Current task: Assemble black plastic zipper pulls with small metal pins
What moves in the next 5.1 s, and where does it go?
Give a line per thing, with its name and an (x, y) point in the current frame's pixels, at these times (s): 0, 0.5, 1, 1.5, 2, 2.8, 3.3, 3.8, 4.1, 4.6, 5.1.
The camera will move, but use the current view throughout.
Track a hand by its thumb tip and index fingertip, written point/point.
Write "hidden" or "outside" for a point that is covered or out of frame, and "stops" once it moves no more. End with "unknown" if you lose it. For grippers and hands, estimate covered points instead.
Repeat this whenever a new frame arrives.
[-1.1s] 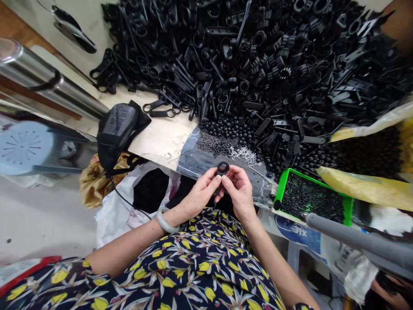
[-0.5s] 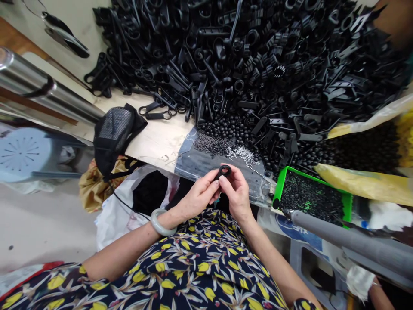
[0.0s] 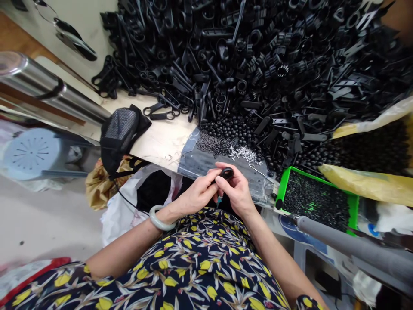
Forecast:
black plastic zipper pull with ring end: (225, 176) (220, 170) (209, 169) (208, 173) (228, 164) (232, 167) (224, 170) (204, 163) hidden hidden hidden
left hand: (222, 183)/(229, 173) (221, 178)/(224, 168) (217, 174)/(219, 165) (214, 179)/(210, 174) (223, 186)/(224, 165) (225, 186)/(227, 171) (223, 183)/(226, 180) (215, 171)/(213, 163) (193, 162)/(195, 149) (238, 147)/(239, 147) (230, 175)/(234, 172)
right hand: (218, 178)/(217, 166) (215, 175)/(213, 161) (205, 183)/(211, 188) (206, 182)/(210, 190) (219, 171)/(223, 174) (222, 174)/(226, 166) (217, 174)/(215, 168) (222, 170)/(212, 171) (225, 173)/(225, 171) (229, 175)/(227, 169) (232, 158)/(234, 162)

